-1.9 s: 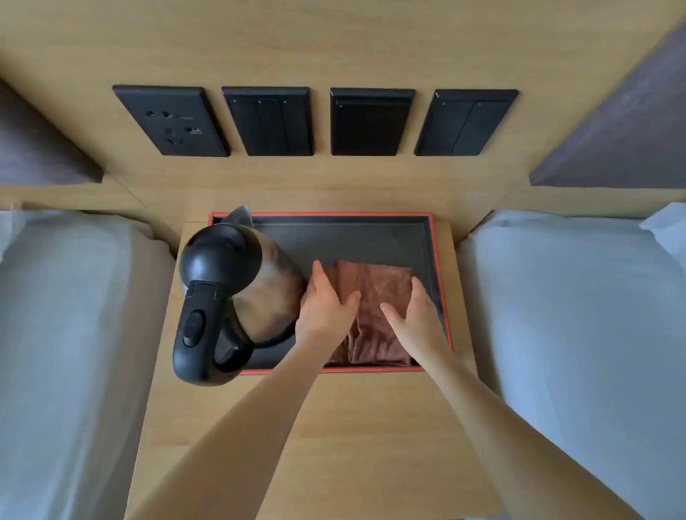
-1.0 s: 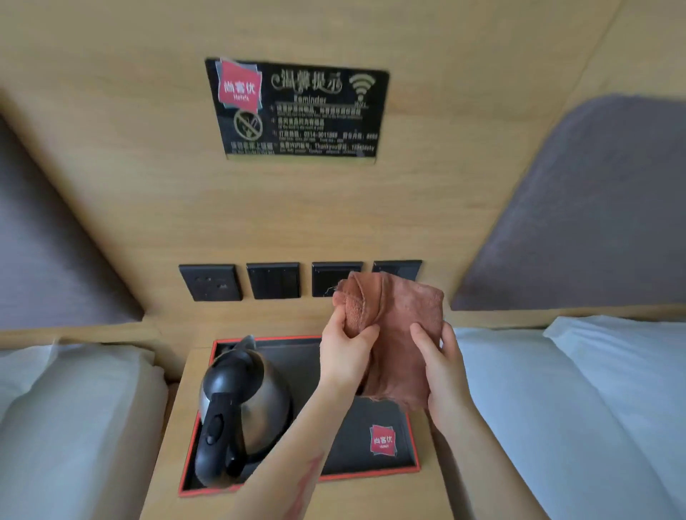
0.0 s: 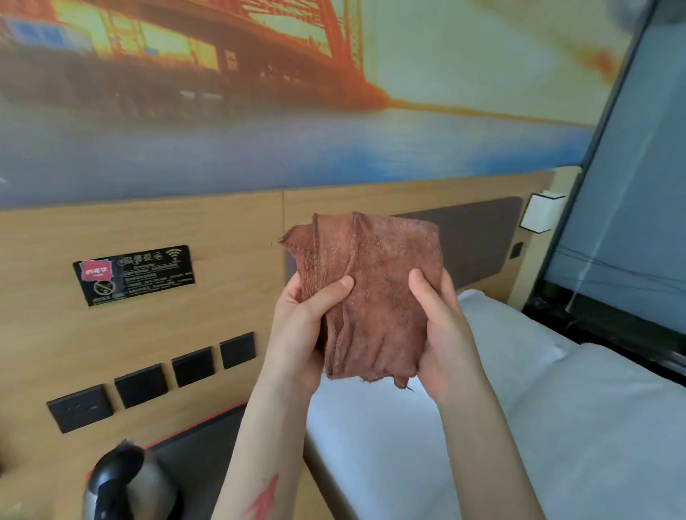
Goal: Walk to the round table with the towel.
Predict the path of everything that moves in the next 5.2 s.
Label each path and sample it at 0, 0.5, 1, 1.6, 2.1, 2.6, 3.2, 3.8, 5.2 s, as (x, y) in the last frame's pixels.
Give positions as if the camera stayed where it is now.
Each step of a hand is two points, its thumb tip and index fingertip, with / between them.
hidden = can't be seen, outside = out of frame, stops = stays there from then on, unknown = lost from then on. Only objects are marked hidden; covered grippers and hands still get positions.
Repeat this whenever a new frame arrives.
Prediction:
brown towel: (371, 297) outside hidden hidden hidden hidden hidden hidden hidden
left hand: (356, 283)/(349, 257) outside unknown
right hand: (409, 268)/(407, 252) outside unknown

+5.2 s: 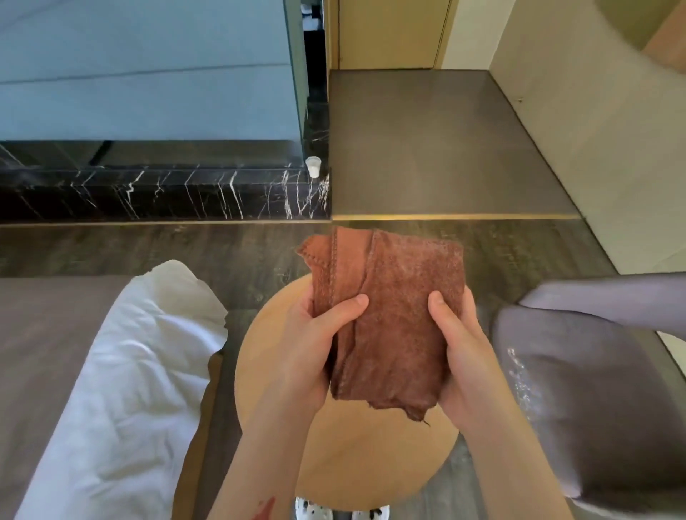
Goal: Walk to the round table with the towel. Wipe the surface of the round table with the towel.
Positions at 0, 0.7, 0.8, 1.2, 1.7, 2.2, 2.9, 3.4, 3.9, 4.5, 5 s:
brown towel: (389, 319) (382, 372) (383, 375) (384, 367) (385, 371) (386, 371) (396, 351) (432, 334) (439, 334) (426, 305) (432, 313)
left hand: (369, 303)/(362, 275) (371, 364)/(364, 349) (373, 366)/(362, 353) (358, 356)/(352, 352) (357, 352)/(352, 332) (358, 350)/(355, 328) (361, 347)/(355, 333) (362, 347)/(354, 333) (389, 345)/(382, 330) (387, 344)/(377, 329) (389, 338)/(373, 329)
right hand: (428, 287)/(430, 261) (397, 363)/(399, 356) (398, 364)/(401, 357) (405, 367)/(418, 348) (369, 359)/(381, 345) (369, 362)/(384, 344) (386, 343)/(380, 331) (427, 326)/(421, 316) (433, 327)/(428, 315) (417, 309)/(417, 292) (421, 311)/(421, 305)

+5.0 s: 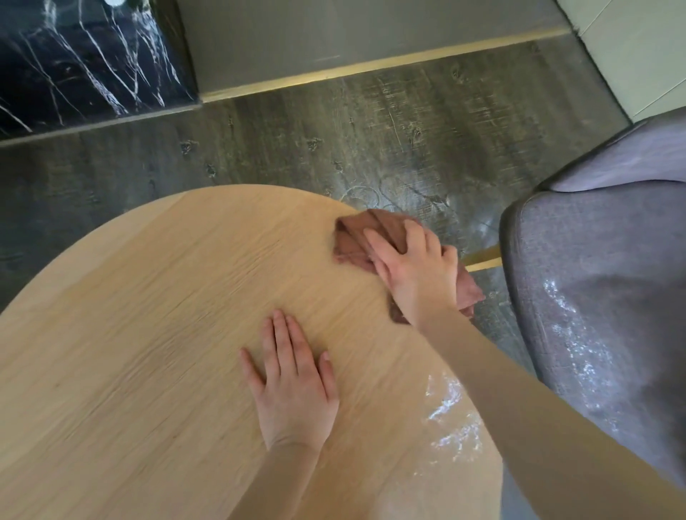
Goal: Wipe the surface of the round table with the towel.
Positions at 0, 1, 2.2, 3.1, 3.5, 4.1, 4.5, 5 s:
brown towel: (401, 262) (530, 333) (549, 370) (386, 313) (417, 351) (470, 392) (505, 431) (415, 506)
left hand: (317, 346)/(282, 324) (319, 355)/(285, 318) (318, 354)/(285, 314) (317, 355)/(284, 320) (318, 355)/(286, 318) (320, 360)/(288, 316) (316, 353)/(285, 313) (296, 346)/(284, 306)
right hand: (378, 260)/(374, 244) (522, 333)/(526, 298) (538, 363)/(528, 332) (373, 314)/(349, 283) (420, 366)/(412, 324) (457, 405)/(461, 366) (504, 427)/(509, 387) outside/(376, 506)

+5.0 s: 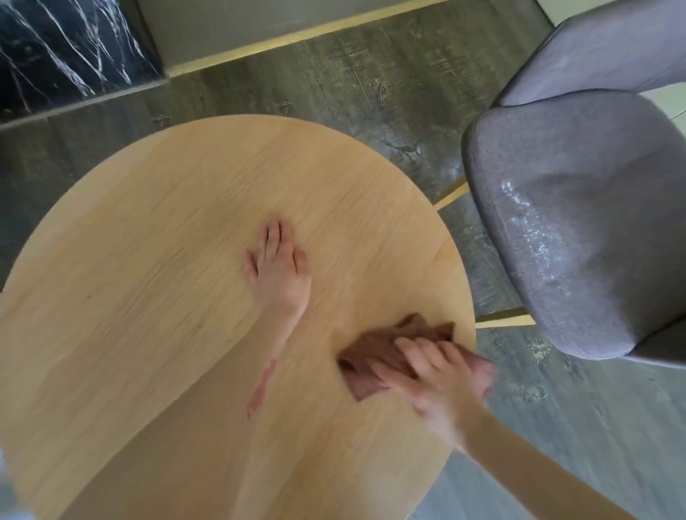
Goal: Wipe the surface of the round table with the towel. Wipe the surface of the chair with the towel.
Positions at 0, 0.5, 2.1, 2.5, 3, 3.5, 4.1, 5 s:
brown towel: (407, 357) (421, 285) outside (618, 232) (568, 254) (558, 211) (545, 198) (533, 242)
left hand: (293, 244)/(278, 215) (321, 259)/(283, 220) (635, 300)/(552, 267) (591, 303)/(509, 313) (581, 304)/(509, 310) (574, 307)/(510, 311) (593, 301)/(511, 309) (578, 303)/(511, 309)
right hand: (413, 396)/(376, 361) (417, 293)/(412, 259) outside (623, 224)/(636, 196) (571, 238)/(573, 217) (577, 207)/(578, 173) (557, 181)/(557, 171) (550, 237)/(544, 217)

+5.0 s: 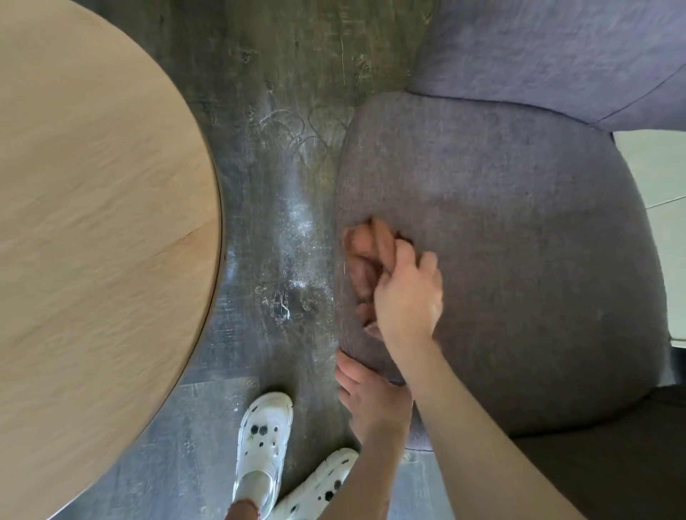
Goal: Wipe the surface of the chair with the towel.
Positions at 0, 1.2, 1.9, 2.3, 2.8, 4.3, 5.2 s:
brown towel: (374, 270) (366, 286) outside outside outside outside outside
left hand: (412, 367)/(335, 346) (402, 374)/(346, 359) (561, 190)/(592, 224) outside outside outside outside
right hand: (393, 270)/(401, 244) (384, 264)/(387, 242) outside outside outside outside outside

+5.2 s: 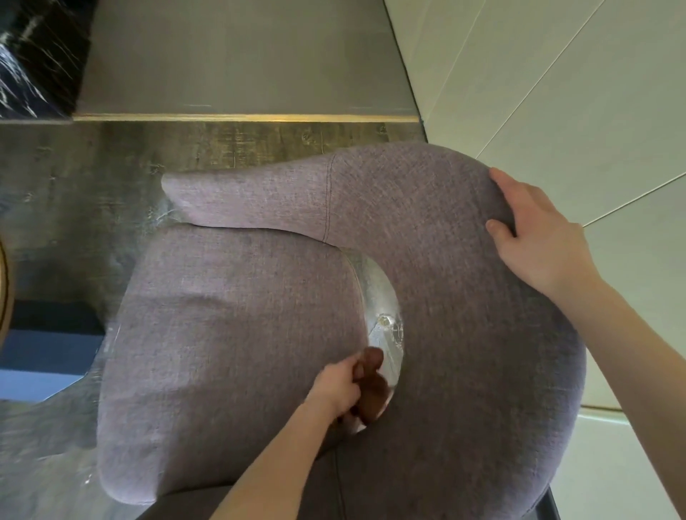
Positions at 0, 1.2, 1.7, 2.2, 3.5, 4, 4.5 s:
brown towel: (368, 387) (425, 270) (352, 365) (482, 335) (387, 364) (371, 254) (433, 173)
left hand: (352, 379)/(363, 357) (430, 297)/(437, 279) (337, 347)/(348, 334) (457, 377)/(485, 336) (390, 368)/(390, 352) (374, 258)/(377, 237) (394, 168)/(447, 156)
right hand: (491, 213)/(494, 159) (493, 215)/(497, 158) (493, 215)/(496, 160) (494, 213)/(494, 160) (498, 211)/(493, 161) (502, 213)/(503, 164) (543, 127)/(457, 161)

